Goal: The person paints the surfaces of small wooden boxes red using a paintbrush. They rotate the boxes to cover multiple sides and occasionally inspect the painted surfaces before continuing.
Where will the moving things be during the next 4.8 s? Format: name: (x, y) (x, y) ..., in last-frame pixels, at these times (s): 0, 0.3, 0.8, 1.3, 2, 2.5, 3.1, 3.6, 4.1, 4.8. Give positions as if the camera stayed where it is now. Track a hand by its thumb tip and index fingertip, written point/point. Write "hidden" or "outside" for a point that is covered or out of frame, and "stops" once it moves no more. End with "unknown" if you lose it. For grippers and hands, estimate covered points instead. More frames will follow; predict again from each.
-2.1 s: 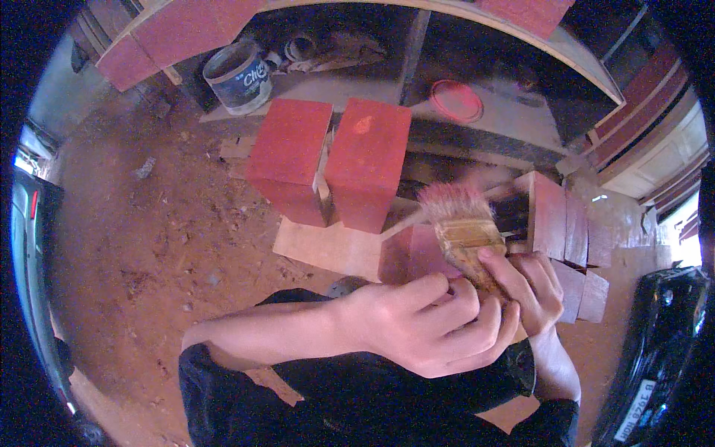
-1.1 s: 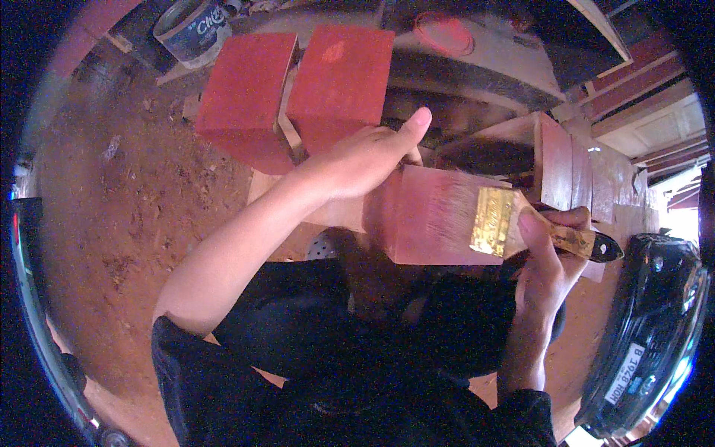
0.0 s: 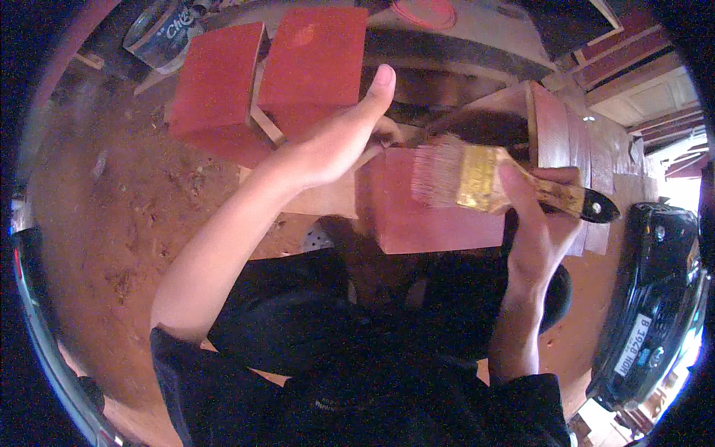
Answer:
wide paintbrush with wooden handle: (497, 182) (572, 194) (475, 234) (577, 225) (584, 218) (529, 256) (565, 190) (586, 198) (499, 184) (507, 166)
left hand: (387, 73)/(400, 141) (388, 60)/(389, 142) (381, 60)/(390, 143) (418, 33)/(410, 125) (425, 17)/(407, 111) (388, 53)/(385, 147) (401, 52)/(401, 147) (406, 67)/(399, 145) (399, 56)/(404, 147) (391, 27)/(418, 130)
right hand: (511, 170)/(536, 176) (585, 181)/(601, 197) (489, 229)/(525, 227) (591, 216)/(605, 229) (597, 208)/(608, 223) (552, 251)/(571, 259) (585, 183)/(597, 196) (601, 189)/(612, 204) (525, 169)/(545, 177) (523, 159)/(554, 172)

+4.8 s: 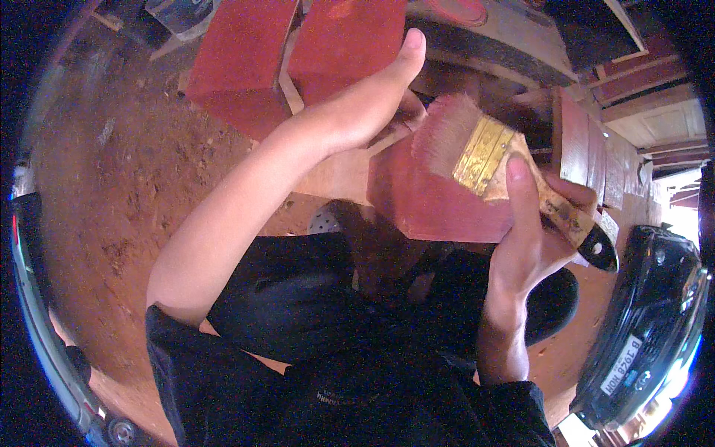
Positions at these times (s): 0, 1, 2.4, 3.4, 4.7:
wide paintbrush with wooden handle: (503, 170) (508, 243) (489, 242) (464, 168) (496, 172)
left hand: (408, 31)/(426, 126) (438, 22)/(434, 125) (384, 22)/(400, 122) (383, 29)/(394, 123) (399, 39)/(399, 127)
right hand: (518, 166)/(547, 180) (514, 250)/(566, 259) (519, 240)/(543, 247) (481, 149)/(512, 156) (518, 163)/(540, 174)

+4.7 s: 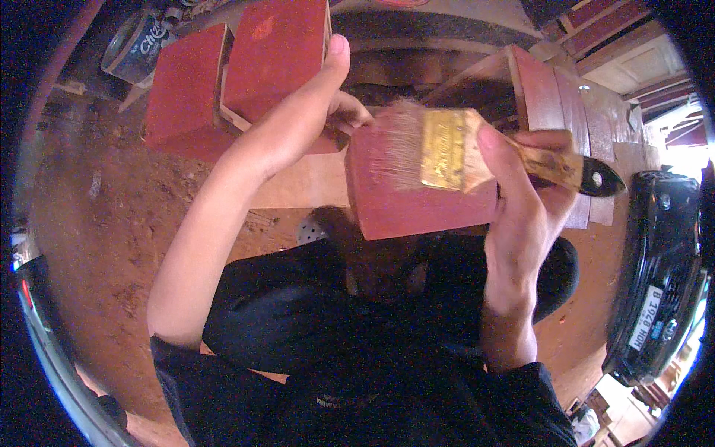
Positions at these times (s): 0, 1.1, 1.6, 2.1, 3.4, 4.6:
wide paintbrush with wooden handle: (469, 151) (545, 206) (484, 239) (525, 244) (552, 191) (439, 245)
left hand: (344, 39)/(369, 124) (336, 68)/(368, 151) (331, 73)/(364, 152) (332, 84)/(365, 158) (344, 78)/(370, 156) (329, 78)/(361, 154)
right hand: (490, 137)/(517, 143) (567, 196)/(583, 210) (502, 227)/(522, 232) (547, 236)/(562, 245) (573, 181)/(586, 194) (455, 235)/(487, 233)

